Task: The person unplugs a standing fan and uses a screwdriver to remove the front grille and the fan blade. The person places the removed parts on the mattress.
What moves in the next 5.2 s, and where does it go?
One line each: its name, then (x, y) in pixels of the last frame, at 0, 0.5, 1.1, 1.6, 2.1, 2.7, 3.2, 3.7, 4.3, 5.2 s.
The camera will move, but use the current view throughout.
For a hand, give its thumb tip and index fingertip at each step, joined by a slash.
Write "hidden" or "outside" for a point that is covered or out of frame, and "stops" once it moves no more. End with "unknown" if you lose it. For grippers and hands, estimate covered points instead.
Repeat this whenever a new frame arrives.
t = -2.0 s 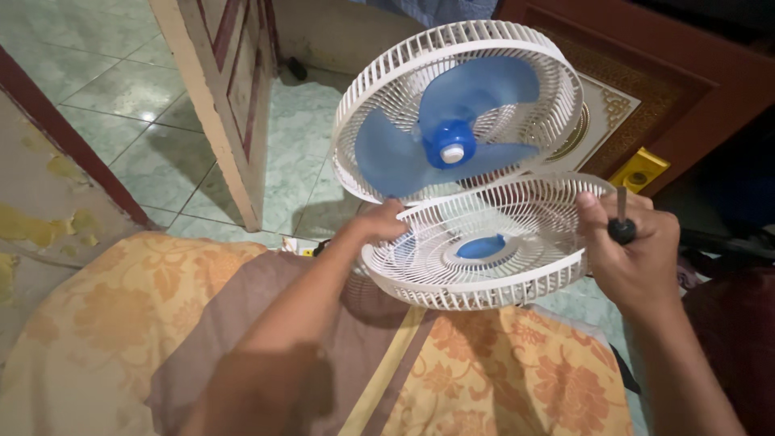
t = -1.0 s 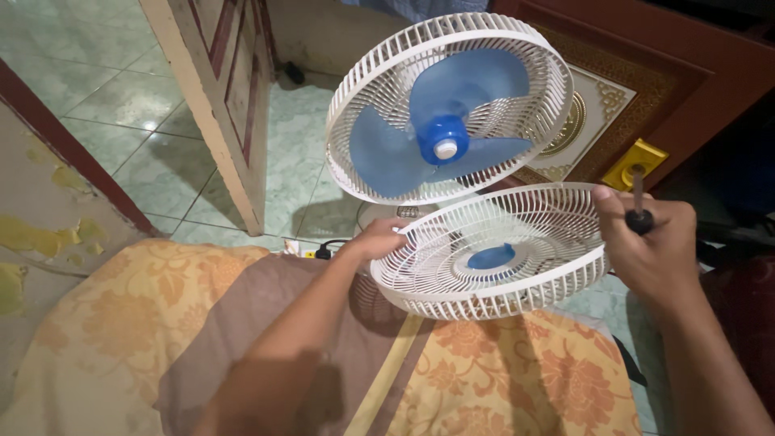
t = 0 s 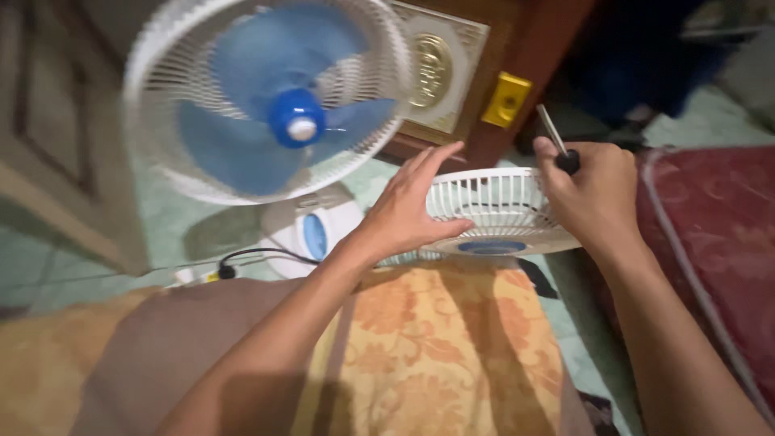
white front fan grille: (496, 216) (519, 267) (377, 338) (317, 380) (440, 341) (482, 362) (480, 369) (474, 356) (464, 355) (464, 355)
black-handled screwdriver: (562, 151) (590, 217) (501, 374) (539, 399) (614, 372) (603, 434) outside outside outside outside
left hand: (468, 227)/(457, 143) (473, 281)/(467, 247) outside outside outside outside outside outside outside outside
right hand: (540, 141)/(555, 166) (560, 221)/(562, 242) (477, 388)/(502, 360) outside/(556, 396) (623, 400)/(629, 373) outside/(615, 417) outside outside outside outside

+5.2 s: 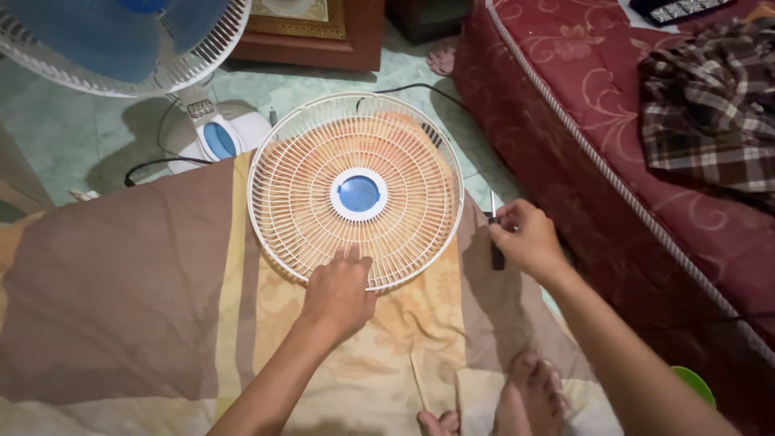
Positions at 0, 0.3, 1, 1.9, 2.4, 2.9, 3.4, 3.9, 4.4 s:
black-handled screwdriver: (495, 239) (459, 255) hidden hidden hidden hidden hidden hidden hidden
blue fan blade: (121, 22) (121, 22) (121, 22) (121, 22) outside outside outside outside outside
left hand: (368, 294)/(366, 265) (372, 289)/(368, 265) (228, 236)/(228, 230) outside outside outside/(85, 11) outside/(94, 19) outside/(96, 17) outside/(100, 23)
right hand: (492, 226)/(502, 213) (456, 251)/(474, 243) (327, 184)/(348, 207) outside outside outside outside outside/(143, 1) outside/(146, 15)

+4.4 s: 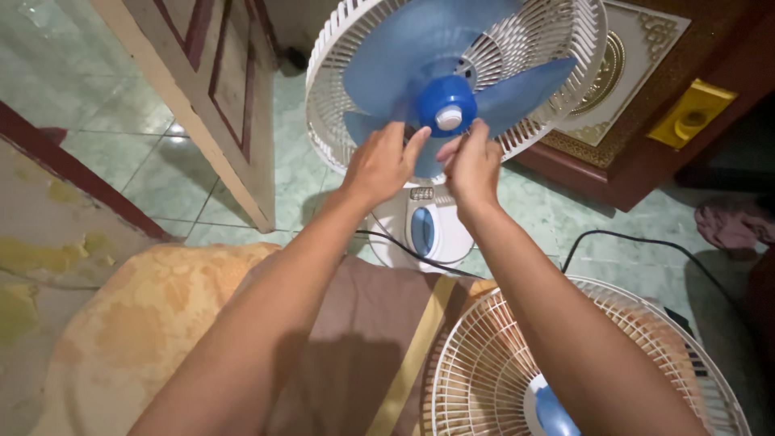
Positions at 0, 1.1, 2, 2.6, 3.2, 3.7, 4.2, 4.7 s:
left hand: (424, 134)/(404, 144) (429, 129)/(424, 127) (422, 123)/(430, 126) (434, 112)/(430, 116) (434, 112)/(436, 127) (436, 113)/(437, 134) (435, 115)/(448, 142) (431, 113)/(450, 133)
right hand: (478, 117)/(448, 154) (452, 164)/(461, 150) (436, 128)/(466, 116) (469, 110)/(444, 138) (436, 129)/(464, 111) (467, 106)/(453, 133) (461, 108)/(443, 140) (448, 106)/(447, 136)

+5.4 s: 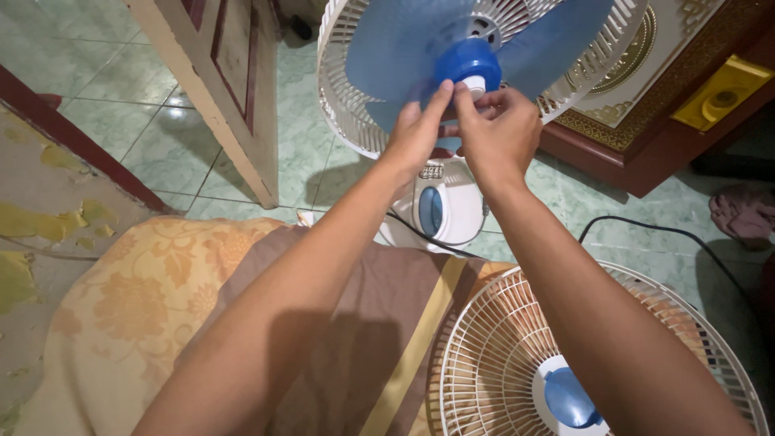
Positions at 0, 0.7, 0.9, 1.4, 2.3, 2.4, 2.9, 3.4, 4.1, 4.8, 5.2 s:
blue fan blade: (467, 68) (466, 70) (465, 69) (464, 71) (465, 71) (464, 72) (465, 72) (465, 72) (464, 79) (530, 214) (542, 333)
white blade lock nut: (473, 86) (469, 90) (470, 87) (469, 90) (469, 90) (467, 91) (467, 92) (466, 92) (490, 103) (578, 328) (574, 339)
left hand: (447, 81)/(460, 102) (432, 79)/(445, 101) (432, 79)/(458, 103) (432, 78)/(443, 114) (428, 79)/(451, 110) (432, 76)/(453, 108) (428, 81)/(440, 114) (429, 82)/(445, 113) (431, 89)/(441, 111) (511, 204)/(501, 216) (535, 333)/(509, 375)
right hand: (458, 84)/(476, 109) (490, 85)/(464, 115) (464, 82)/(464, 111) (493, 90)/(449, 119) (495, 81)/(444, 122) (479, 81)/(451, 118) (489, 90)/(444, 125) (472, 84)/(452, 115) (502, 97)/(475, 126) (569, 365)/(607, 362) (584, 424)/(605, 413)

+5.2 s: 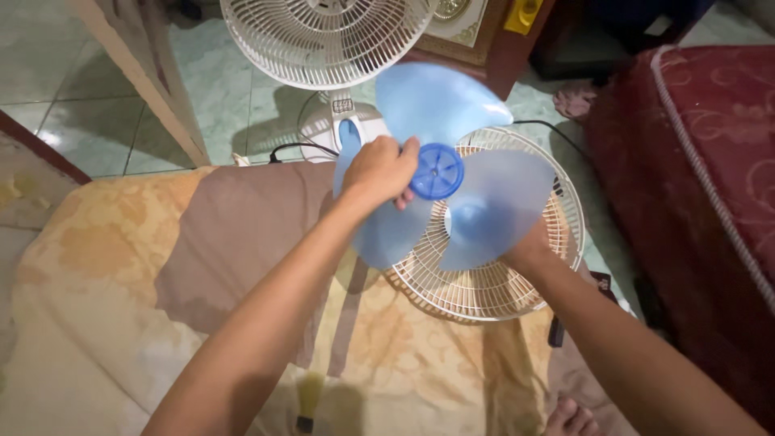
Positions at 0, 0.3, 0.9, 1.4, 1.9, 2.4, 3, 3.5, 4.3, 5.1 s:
blue fan blade: (435, 171) (386, 200) (291, 252) (300, 255) stops
white blade lock nut: (468, 194) (468, 201) (467, 215) stops
dark brown cloth with white stripes: (602, 285) hidden hidden hidden hidden hidden hidden (638, 306) (705, 279) (513, 277)
left hand: (416, 139)/(411, 181) (363, 174)/(363, 211) (259, 232)/(264, 266) (144, 318)/(95, 304) (60, 424)/(3, 393) (280, 297)/(247, 249) (558, 312)/(553, 304) (657, 316)/(645, 310) (689, 303)/(656, 231) (485, 287)/(499, 221)
right hand: (474, 223)/(487, 216) (483, 189)/(488, 190) (369, 234)/(364, 225) (339, 308)/(348, 294) (343, 348)/(331, 308) (379, 339)/(370, 309) (598, 298)/(611, 299) (633, 336)/(629, 330) (724, 269)/(723, 253) (519, 302)/(536, 260)

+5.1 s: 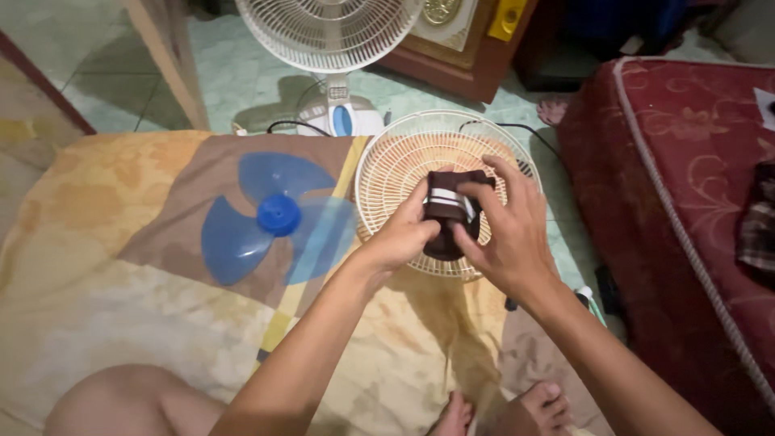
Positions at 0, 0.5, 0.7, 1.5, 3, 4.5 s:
blue fan blade: (279, 214) (279, 214) (279, 214) (279, 214) (279, 210) (329, 144)
dark brown cloth with white stripes: (453, 212) (379, 223) (357, 237) (322, 241) (302, 223) (381, 168)
left hand: (434, 229)/(450, 174) (363, 203)/(364, 208) (349, 220)/(359, 221) (307, 234)/(311, 230) (272, 226)/(235, 179) (285, 155)/(307, 140)
right hand: (456, 232)/(467, 190) (397, 236)/(390, 220) (353, 276)/(356, 252) (331, 212)/(340, 225) (283, 247)/(293, 215) (379, 195)/(382, 152)

